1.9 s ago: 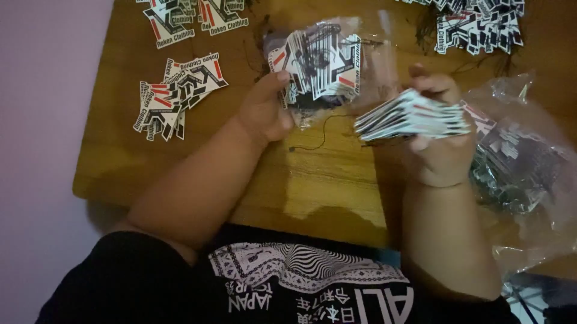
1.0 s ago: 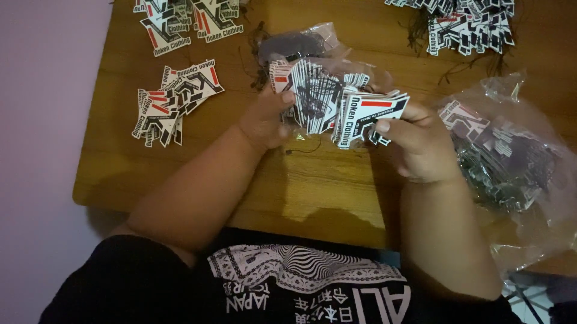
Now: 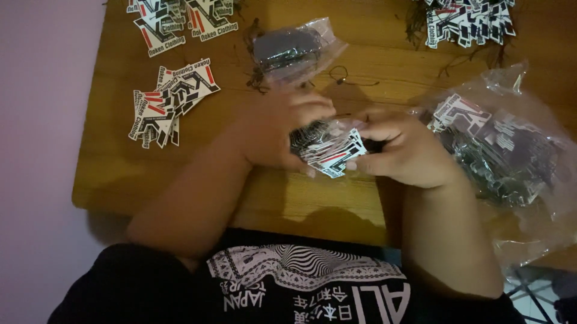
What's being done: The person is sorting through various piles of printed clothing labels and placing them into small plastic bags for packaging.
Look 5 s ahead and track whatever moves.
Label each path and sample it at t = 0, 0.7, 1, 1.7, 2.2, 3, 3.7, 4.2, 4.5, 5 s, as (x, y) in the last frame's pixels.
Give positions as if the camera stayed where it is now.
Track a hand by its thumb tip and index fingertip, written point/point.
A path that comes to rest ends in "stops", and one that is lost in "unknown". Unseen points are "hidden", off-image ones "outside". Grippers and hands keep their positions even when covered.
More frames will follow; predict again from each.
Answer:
small clear bag of labels: (313, 137) (315, 129) (316, 124) (329, 115) (326, 105) (322, 108) (311, 104) (308, 105) (309, 103) (273, 68)
stack of printed labels with strings: (338, 151) (342, 134) (348, 128) (345, 135) (356, 116) (356, 124) (360, 103) (358, 101) (374, 83) (359, 95)
left hand: (312, 188)/(338, 113) (328, 168)/(328, 111) (331, 150)/(324, 113) (327, 142)/(322, 136) (335, 147)/(327, 84) (326, 153)/(324, 81) (319, 129)/(309, 83) (317, 128)/(301, 80) (317, 124)/(302, 80) (265, 71)/(245, 35)
right hand: (345, 169)/(342, 143) (355, 143)/(348, 105) (359, 134)/(357, 95) (350, 147)/(349, 106) (370, 120)/(373, 91) (371, 125)/(369, 103) (375, 107)/(384, 95) (370, 102)/(378, 96) (383, 84)/(387, 78) (373, 93)/(367, 85)

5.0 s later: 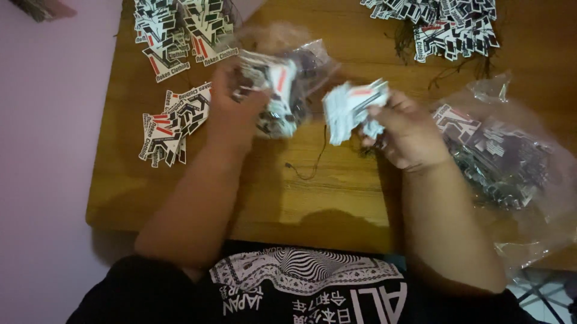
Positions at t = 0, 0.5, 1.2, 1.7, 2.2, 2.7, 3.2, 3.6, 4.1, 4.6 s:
small clear bag of labels: (273, 90) (296, 111) (341, 111) (417, 58) (414, 59) (408, 60) (416, 57) (411, 55) (414, 87) (458, 209)
stack of printed labels with strings: (354, 110) (334, 156) stops
small clear bag of dark tags: (308, 65) (308, 65) (308, 65) (296, 68) (288, 48) (276, 42) (316, 48) (315, 56) (302, 68) (302, 68)
left hand: (266, 93)/(247, 61) (290, 124)/(277, 81) (333, 147)/(321, 81) (283, 99)/(279, 84) (246, 68)/(252, 71) (254, 42)/(266, 37) (323, 81)/(328, 71) (310, 27)/(299, 39) (387, 109)/(395, 68) (438, 234)/(444, 193)
right hand: (367, 109)/(361, 101) (339, 158)/(347, 135) (357, 116)/(365, 104) (436, 78)/(439, 81) (431, 79)/(438, 85) (425, 76)/(432, 79) (429, 76)/(435, 73) (421, 74)/(430, 70) (422, 122)/(445, 90) (422, 257)/(498, 151)

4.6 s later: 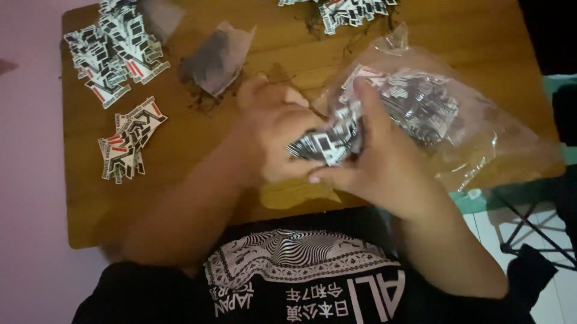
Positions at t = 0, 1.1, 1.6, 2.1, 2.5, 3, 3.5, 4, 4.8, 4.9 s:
small clear bag of labels: (331, 140) (373, 197) (418, 259) (494, 270) (498, 238) (445, 212) (444, 192) (415, 157) (383, 129) (386, 132)
large clear bag of label packs: (417, 110) (417, 110) (417, 114) (403, 128) (400, 127) (406, 137) (403, 140) (397, 132) (385, 111) (386, 112)
left hand: (328, 165)/(320, 130) (379, 230)/(382, 171) (414, 157)/(428, 121) (378, 121)/(386, 117) (412, 224)/(413, 173) (415, 191)/(402, 201) (428, 211)/(425, 209) (407, 192)/(413, 188) (385, 215)/(390, 174) (372, 207)/(383, 169)
right hand: (309, 184)/(343, 85) (367, 233)/(376, 163) (410, 287)/(449, 203) (469, 294)/(555, 250) (465, 236)/(570, 241) (426, 219)/(492, 208) (413, 204)/(496, 190) (388, 201)/(381, 170) (371, 171)/(406, 131) (375, 181)/(410, 146)

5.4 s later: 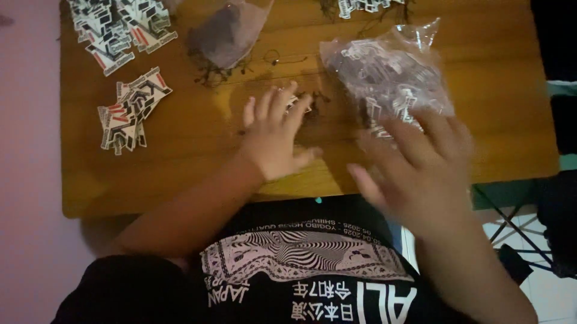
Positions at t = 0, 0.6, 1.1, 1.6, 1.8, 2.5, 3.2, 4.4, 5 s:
large clear bag of label packs: (388, 83) (420, 52) (355, 26) stops
empty clear plastic bag: hidden outside outside outside outside outside hidden (323, 19) (287, 31)
left hand: (321, 152)/(308, 96) (236, 74)/(223, 63) (242, 73)/(212, 46) (252, 83)/(214, 42) (256, 87)/(220, 47) (233, 62)/(214, 38) (245, 73)/(230, 48) (236, 66)/(234, 32) (228, 62)/(232, 52)
right hand: (353, 161)/(365, 134) (379, 81)/(389, 67) outside outside outside outside unknown

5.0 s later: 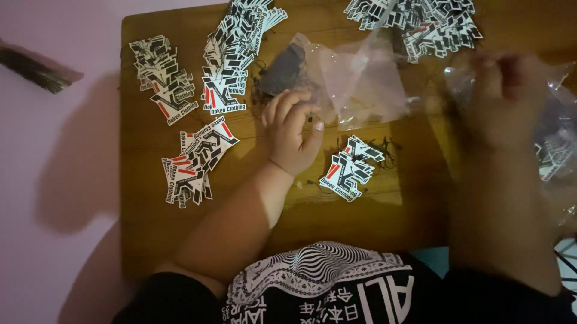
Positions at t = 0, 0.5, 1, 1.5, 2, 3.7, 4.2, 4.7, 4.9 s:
empty clear plastic bag: (370, 86) (344, 100) (309, 107) (314, 108) (314, 120) (321, 131) (323, 141) (327, 141) (317, 137)
empty clear plastic bag: hidden (315, 84) (298, 90) (279, 97) (276, 112) stops
single printed label with string: hidden hidden hidden hidden hidden hidden hidden outside (388, 38)
left hand: (317, 124)/(318, 112) (306, 129)/(328, 107) (258, 84)/(246, 86) (300, 114)/(293, 80) (312, 111)/(310, 112) (310, 133)/(312, 127) (313, 134)/(312, 132) (324, 141)/(325, 137) (333, 142)/(323, 110)
right hand: (489, 71)/(480, 63) (384, 125)/(388, 121) (387, 104)/(399, 97) (402, 107)/(401, 111) (390, 60)/(391, 78) unknown

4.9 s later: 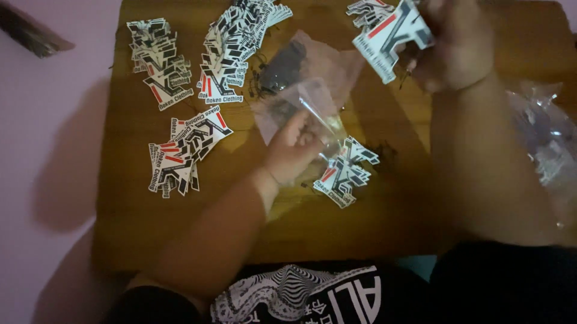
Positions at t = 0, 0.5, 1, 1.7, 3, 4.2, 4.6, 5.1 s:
empty clear plastic bag: (316, 131) (322, 176) (321, 163) (315, 164) (301, 172) (313, 184) (319, 188) (320, 186)
single printed label with string: (392, 38) (341, 150) (332, 126) (312, 113) hidden hidden hidden hidden
stack of printed clothing labels: (236, 31) (236, 31) (236, 31) (236, 31) (220, 8) (327, 149) (324, 154) (321, 145)
left hand: (331, 137)/(322, 107) (333, 160)/(328, 129) (323, 127)/(314, 131) (317, 118)/(319, 113) (304, 122)/(298, 110) (311, 166)/(312, 137) (327, 141)/(336, 148) (328, 140)/(332, 121)
right hand: outside (357, 129)/(351, 128) (342, 22)/(356, 43) (316, 101)/(316, 110) (208, 26)/(221, 12) (327, 156)/(334, 134) (324, 163)/(322, 121) (317, 177)/(326, 105)

